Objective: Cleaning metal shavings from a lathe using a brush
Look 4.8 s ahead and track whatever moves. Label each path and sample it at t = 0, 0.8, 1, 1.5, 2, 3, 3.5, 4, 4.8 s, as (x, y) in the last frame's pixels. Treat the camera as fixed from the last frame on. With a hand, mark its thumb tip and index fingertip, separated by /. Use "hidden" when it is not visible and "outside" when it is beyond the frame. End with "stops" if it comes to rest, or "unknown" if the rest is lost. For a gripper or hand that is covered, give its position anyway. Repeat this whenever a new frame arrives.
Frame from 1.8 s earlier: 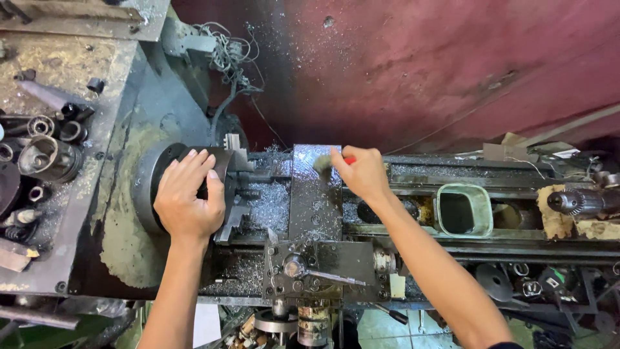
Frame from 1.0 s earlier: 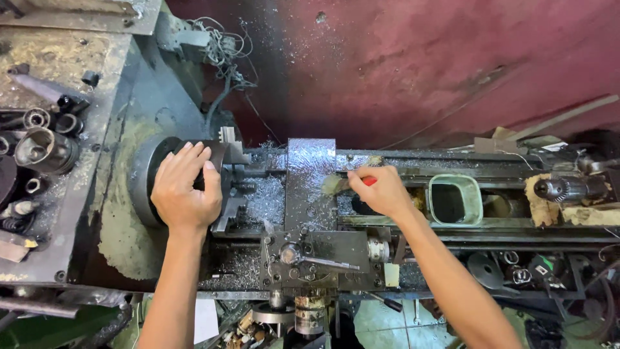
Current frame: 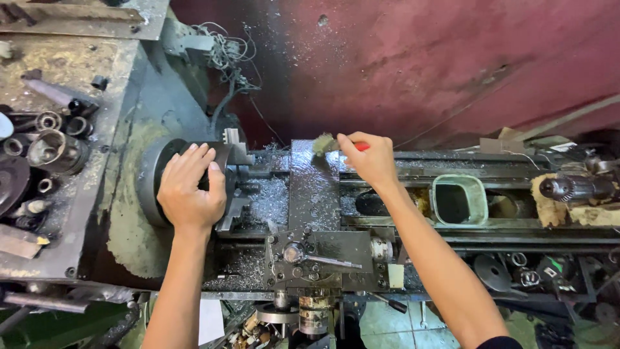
red-handled paintbrush: (339, 145) (347, 143) (343, 175) (320, 179) (325, 183) (325, 193) (325, 194) (323, 195) (321, 176)
right hand: (337, 140)/(340, 148) (342, 132)/(349, 147) (342, 168)/(351, 180) (318, 173)/(321, 184) (322, 180)/(330, 191) (326, 198)/(326, 199) (327, 200)/(328, 205) (325, 195)/(325, 200) (321, 175)/(321, 174)

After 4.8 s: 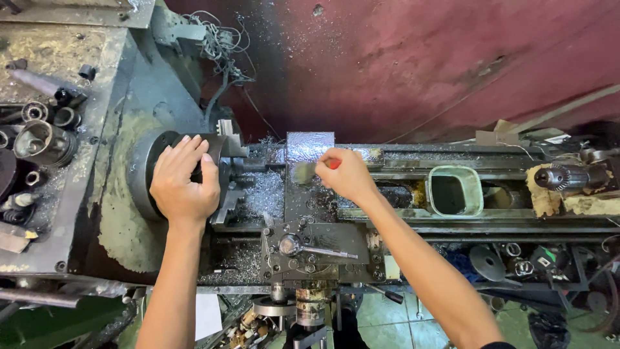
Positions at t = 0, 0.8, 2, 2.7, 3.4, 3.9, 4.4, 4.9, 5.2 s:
red-handled paintbrush: (317, 169) (339, 166) (338, 179) (333, 193) (356, 189) (346, 205) (341, 203) (335, 201) (356, 201)
right hand: (316, 168)/(317, 167) (341, 165)/(339, 167) (339, 179)/(337, 181) (334, 194)/(334, 197) (357, 191)/(356, 192) (349, 205)/(348, 206) (343, 206)/(341, 206) (339, 203)/(333, 204) (356, 201)/(353, 204)

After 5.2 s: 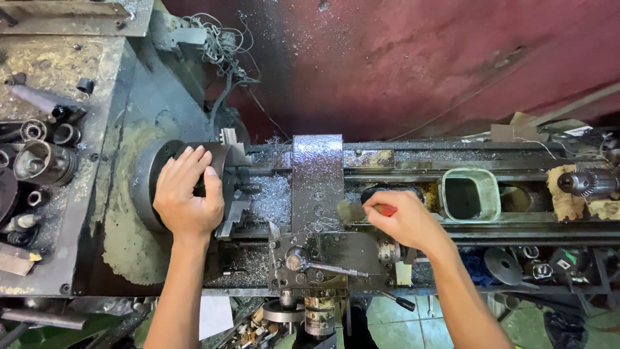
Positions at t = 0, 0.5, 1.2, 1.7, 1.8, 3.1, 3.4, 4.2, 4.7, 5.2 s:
red-handled paintbrush: (365, 210) (349, 211) (332, 205) (329, 202) (328, 207) (354, 208) (341, 202) (359, 210) (374, 213) (380, 209)
right hand: (365, 211)/(363, 212) (354, 214)/(349, 216) (337, 209)/(334, 208) (333, 204)/(329, 202) (333, 208)/(330, 209) (357, 209)/(354, 213) (344, 201)/(339, 202) (367, 210)/(362, 211) (380, 217)/(373, 212) (388, 213)/(377, 208)

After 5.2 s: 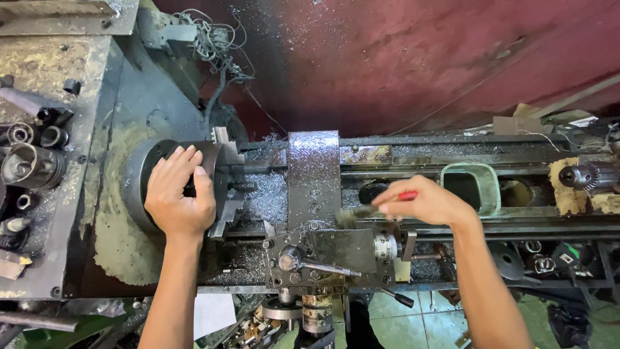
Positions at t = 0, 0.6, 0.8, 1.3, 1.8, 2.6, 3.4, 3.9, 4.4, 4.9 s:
red-handled paintbrush: (375, 207) (377, 206) (369, 191) (371, 176) (375, 201) (379, 191) (332, 207) (322, 205) (341, 197) (355, 195)
right hand: (383, 211)/(373, 205) (385, 209)/(374, 203) (377, 195)/(370, 189) (374, 179)/(370, 171) (377, 200)/(375, 200) (379, 183)/(379, 189) (334, 205)/(332, 208) (324, 204)/(321, 206) (344, 197)/(339, 199) (358, 196)/(357, 199)

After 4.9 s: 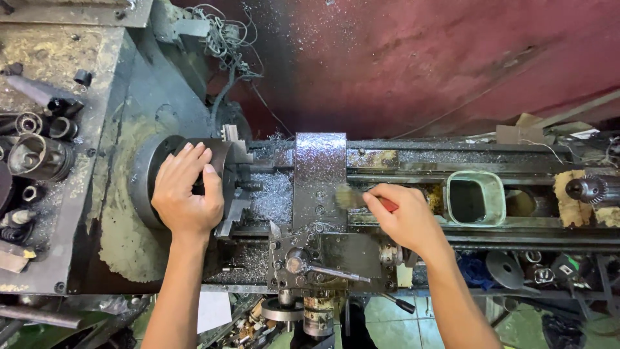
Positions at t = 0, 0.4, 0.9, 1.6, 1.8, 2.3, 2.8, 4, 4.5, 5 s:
red-handled paintbrush: (364, 200) (373, 210) (334, 209) (350, 209) (351, 201) (365, 199) (358, 206) (360, 199) (353, 211) (351, 213)
right hand: (368, 201)/(365, 203) (373, 211)/(371, 212) (338, 213)/(336, 209) (353, 212)/(351, 210) (353, 205)/(352, 201) (366, 198)/(366, 198) (360, 206)/(360, 208) (360, 198)/(363, 196) (356, 211)/(352, 209) (355, 214)/(352, 213)

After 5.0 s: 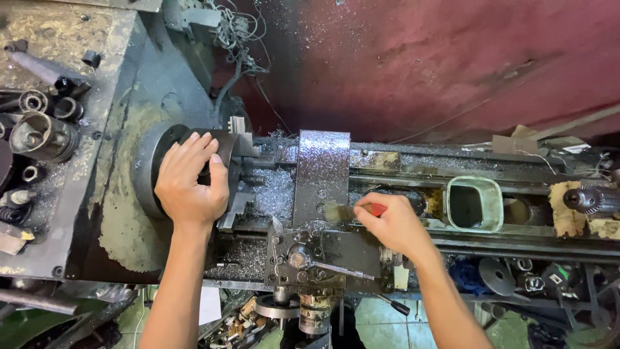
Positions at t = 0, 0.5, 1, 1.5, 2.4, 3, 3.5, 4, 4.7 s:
red-handled paintbrush: (354, 211) (348, 206) (344, 201) (354, 190) (380, 201) (369, 209) (367, 210) (349, 219) (365, 215)
right hand: (358, 213)/(355, 212) (352, 208)/(348, 204) (346, 204)/(344, 201) (356, 192)/(355, 192) (379, 203)/(379, 203) (370, 211)/(368, 208) (370, 214)/(366, 209) (356, 225)/(347, 222) (374, 214)/(365, 214)

